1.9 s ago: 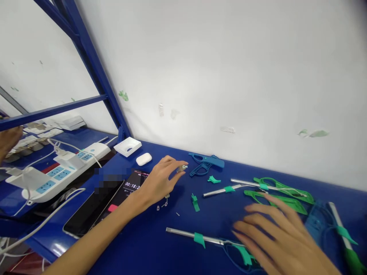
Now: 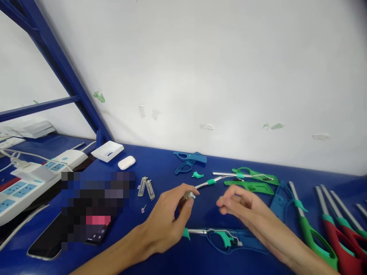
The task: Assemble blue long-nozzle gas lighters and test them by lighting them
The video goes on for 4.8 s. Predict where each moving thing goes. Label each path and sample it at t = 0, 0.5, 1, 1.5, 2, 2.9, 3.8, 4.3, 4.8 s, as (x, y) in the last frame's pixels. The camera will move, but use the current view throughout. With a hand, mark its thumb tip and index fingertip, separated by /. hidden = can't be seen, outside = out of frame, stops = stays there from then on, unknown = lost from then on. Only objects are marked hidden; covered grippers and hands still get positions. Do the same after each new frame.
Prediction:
clear lighter gas tank: (186, 197) (198, 212) (200, 218) (208, 223) (208, 223) (212, 229) (206, 208) (204, 203) (200, 197)
left hand: (191, 198)/(198, 195) (199, 216)/(210, 203) (211, 225)/(208, 215) (211, 225)/(214, 219) (207, 223)/(213, 213) (206, 226)/(215, 218) (207, 214)/(209, 203) (205, 210)/(204, 201) (202, 205)/(201, 194)
right hand: (223, 196)/(226, 204) (221, 208)/(228, 212) (218, 220)/(222, 221) (217, 225)/(222, 219) (217, 225)/(225, 220) (218, 238)/(238, 229) unknown

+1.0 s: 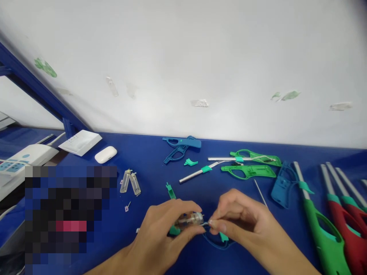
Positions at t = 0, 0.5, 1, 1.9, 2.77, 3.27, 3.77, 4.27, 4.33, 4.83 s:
clear lighter gas tank: (190, 219) (201, 226) (201, 226) (206, 233) (197, 207) (195, 201) (191, 193) (190, 198) (190, 201) (190, 204)
left hand: (205, 226)/(201, 216) (205, 228)/(207, 220) (200, 225)/(206, 214) (198, 228)/(209, 220) (200, 214)/(201, 202) (197, 209)/(196, 198) (193, 203)/(192, 188) (192, 207)/(192, 193) (192, 208)/(192, 195) (191, 216)/(190, 201)
right hand: (213, 222)/(218, 220) (212, 232)/(218, 218) (212, 232)/(222, 219) (212, 250)/(237, 229) unknown

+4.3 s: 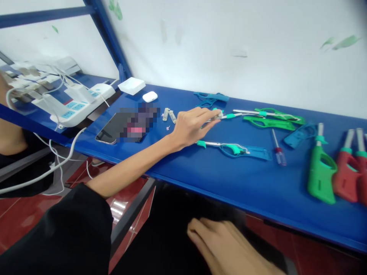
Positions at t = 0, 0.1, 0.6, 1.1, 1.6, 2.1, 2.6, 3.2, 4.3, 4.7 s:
clear lighter gas tank: (217, 115) (217, 117) (217, 118) (216, 118) (223, 112) (224, 118) (226, 126) (230, 126) stops
left hand: (218, 120)/(219, 114) (218, 120)/(220, 114) (216, 126)/(218, 116) (219, 124)/(220, 114) (225, 116)/(233, 105) (222, 123)/(233, 111) (219, 129)/(230, 120) (223, 126)/(232, 122) (226, 123)/(231, 123) (228, 124)/(232, 125)
right hand: (194, 232)/(193, 229) (191, 225)/(191, 218) (178, 197)/(179, 188) unknown

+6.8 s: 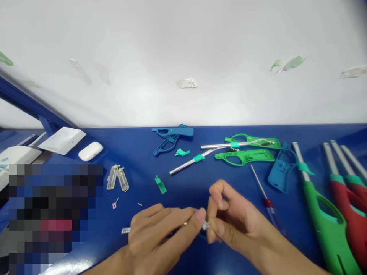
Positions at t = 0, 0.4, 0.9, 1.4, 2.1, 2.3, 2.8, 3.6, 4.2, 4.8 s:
clear lighter gas tank: (203, 225) (196, 215) (198, 216) (198, 216) (200, 220) (198, 216) (193, 211) (190, 199) (198, 209) (219, 178)
tiny white plastic clip: hidden (202, 215) (203, 216) (203, 216) (204, 220) (203, 216) (200, 207) (198, 196) (194, 201) (209, 169)
left hand: (188, 228)/(200, 220) (182, 210)/(196, 210) (184, 209)/(197, 207) (181, 209)/(196, 210) (189, 218)/(198, 214) (190, 211)/(197, 210) (193, 209)/(197, 203) (188, 199)/(197, 187) (199, 210)/(198, 202) (186, 209)/(198, 190)
right hand: (211, 216)/(217, 209) (205, 211)/(207, 230) (206, 213)/(209, 238) (205, 213)/(208, 236) (203, 217)/(208, 243) (206, 212)/(209, 242) (200, 214)/(206, 229) (202, 213)/(200, 201) (195, 228)/(197, 212) (226, 189)/(218, 179)

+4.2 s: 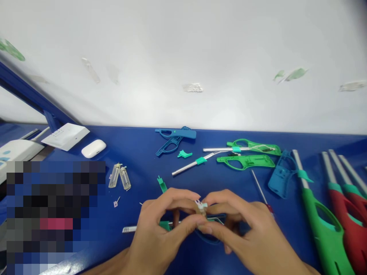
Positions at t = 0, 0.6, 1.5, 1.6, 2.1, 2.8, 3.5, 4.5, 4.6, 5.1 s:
clear lighter gas tank: (201, 209) (223, 180) (242, 219) (242, 220) (244, 224) (246, 223) (248, 221) (240, 210) (239, 211) (237, 208)
tiny white plastic clip: (197, 202) (213, 171) hidden hidden hidden hidden hidden (228, 209) stops
left hand: (202, 211)/(202, 203) (189, 209)/(202, 191) (211, 231)/(220, 219) (208, 228)/(220, 218) (201, 216)/(215, 219) (211, 222)/(224, 225) (216, 213)/(227, 209) stops
right hand: (198, 228)/(199, 212) (229, 191)/(222, 181) (247, 212)/(245, 221) (248, 211)/(246, 221) (253, 217)/(249, 225) (257, 220)/(254, 229) (256, 216)/(253, 226) (248, 207)/(243, 207) stops

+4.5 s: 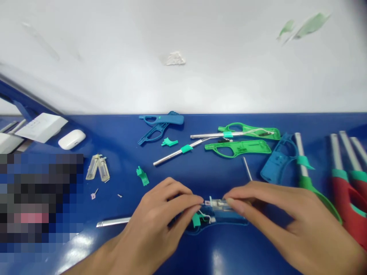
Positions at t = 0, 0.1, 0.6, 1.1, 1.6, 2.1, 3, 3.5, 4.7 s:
clear lighter gas tank: (221, 204) (219, 205) (217, 202) (218, 205) (216, 207) stops
tiny white plastic clip: (207, 202) (206, 203) (205, 204) (205, 205) (204, 207) stops
left hand: (195, 204)/(206, 203) (195, 204)/(208, 204) (195, 205)/(206, 206) (195, 204)/(207, 203) (195, 207)/(205, 208) (196, 211)/(205, 212) (194, 208)/(203, 209) (194, 208)/(203, 210) (181, 202)/(199, 199)
right hand: (230, 200)/(224, 201) (230, 202)/(224, 201) (229, 199)/(224, 203) (231, 204)/(226, 205) (232, 207)/(221, 205) (234, 209)/(222, 208) (235, 208)/(222, 208) (233, 209)/(218, 210) (232, 205)/(221, 208)

